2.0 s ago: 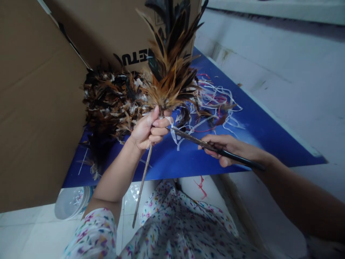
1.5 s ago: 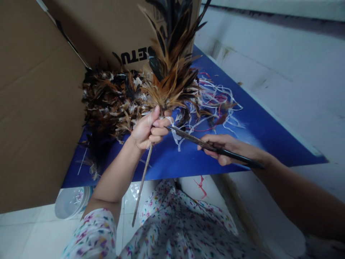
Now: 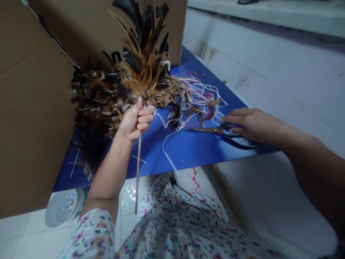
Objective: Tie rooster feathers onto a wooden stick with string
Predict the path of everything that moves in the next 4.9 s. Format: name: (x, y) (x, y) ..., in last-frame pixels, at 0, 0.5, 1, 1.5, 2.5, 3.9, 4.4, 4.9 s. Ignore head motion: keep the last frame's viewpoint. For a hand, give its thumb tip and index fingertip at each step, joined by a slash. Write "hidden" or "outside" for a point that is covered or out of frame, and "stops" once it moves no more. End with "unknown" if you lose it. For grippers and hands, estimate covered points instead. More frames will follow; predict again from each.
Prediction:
feather bundle tied on a wooden stick: (144, 96) (151, 99) (149, 99) (144, 99) (154, 102) (162, 107) stops
length of white string: (165, 139) (169, 134) (182, 127) (219, 103) (219, 126) stops
left hand: (138, 95)/(144, 105) (148, 98)/(153, 108) (149, 96)/(152, 108) (145, 96)/(148, 106) (156, 100)/(153, 112) (165, 109)/(161, 118) stops
right hand: (223, 132)/(214, 125) (164, 118)/(165, 122) (189, 114)/(191, 120) (215, 96)/(215, 101) (161, 122)/(163, 111) (163, 113)/(164, 116) (164, 110)/(166, 114) (162, 118)/(165, 119)

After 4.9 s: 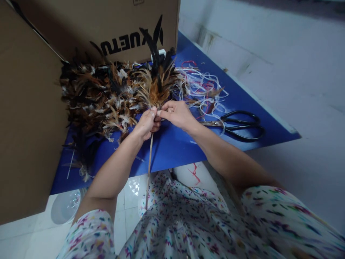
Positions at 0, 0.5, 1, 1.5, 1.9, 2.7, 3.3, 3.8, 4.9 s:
feather bundle tied on a wooden stick: (156, 103) (158, 104) (161, 105) (161, 108) (162, 110) (163, 113) (163, 113) (164, 111) (162, 110)
left hand: (160, 103)/(157, 115) (160, 104)/(159, 117) (162, 112)/(160, 120) (159, 114)/(154, 120) (161, 113)/(157, 114) (167, 117)/(161, 118) (167, 119)/(159, 118) (164, 118)/(162, 119) (162, 118)/(160, 118)
right hand: (158, 113)/(161, 114) (158, 114)/(163, 120) (160, 115)/(162, 118) (162, 117)/(162, 118) (161, 118)/(164, 120) (165, 120)/(167, 122) (167, 119)/(168, 122) (164, 115)/(166, 118) (168, 115)/(160, 114)

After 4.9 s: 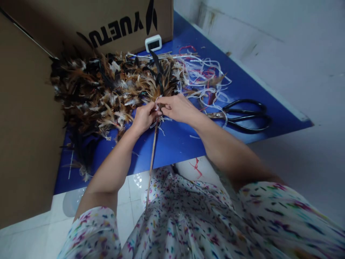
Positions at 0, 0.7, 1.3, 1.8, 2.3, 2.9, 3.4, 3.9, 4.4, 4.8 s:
right hand: (164, 109)/(156, 109) (165, 113)/(164, 115) (163, 120)/(161, 121) (163, 110)/(158, 110) (163, 112)/(158, 110) (161, 110)/(160, 107) (160, 109)/(157, 109) (162, 107)/(161, 104) (159, 108)/(158, 108) (161, 108)/(158, 107)

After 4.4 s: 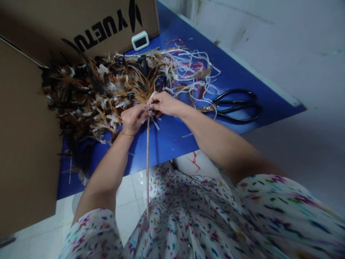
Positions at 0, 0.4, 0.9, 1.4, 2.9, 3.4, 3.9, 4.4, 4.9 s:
left hand: (147, 111)/(146, 111) (147, 110)/(146, 110) (147, 110)/(144, 107) (147, 109)/(136, 106) (142, 104)/(139, 108) (140, 102)/(137, 107) (144, 104)/(139, 107) (141, 103)/(135, 107) (137, 101)/(132, 105)
right hand: (150, 107)/(148, 108) (151, 107)/(148, 106) (152, 107)/(151, 108) (153, 108)/(154, 107) (155, 106)/(154, 106) (151, 104)/(153, 102) (152, 105)/(153, 98) (153, 100)/(155, 94) (154, 104)/(153, 105)

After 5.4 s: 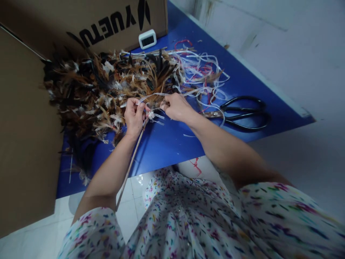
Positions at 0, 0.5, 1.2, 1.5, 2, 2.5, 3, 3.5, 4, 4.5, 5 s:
left hand: (143, 102)/(139, 105) (155, 110)/(147, 109) (154, 114)/(155, 114) (154, 114)/(154, 115) (155, 114)/(154, 115) (155, 113)/(153, 115) (154, 113)/(153, 115) (155, 114)/(153, 115) (154, 114)/(153, 115) (155, 112)/(151, 113) (156, 111)/(145, 111)
right hand: (163, 105)/(162, 110) (160, 110)/(163, 112) (151, 113)/(159, 114) (155, 105)/(155, 102) (160, 109)/(154, 109) (170, 100)/(164, 102) (157, 108)/(155, 110) (171, 97)/(162, 98) (160, 112)/(153, 111) (158, 113)/(154, 113) (157, 112)/(154, 114)

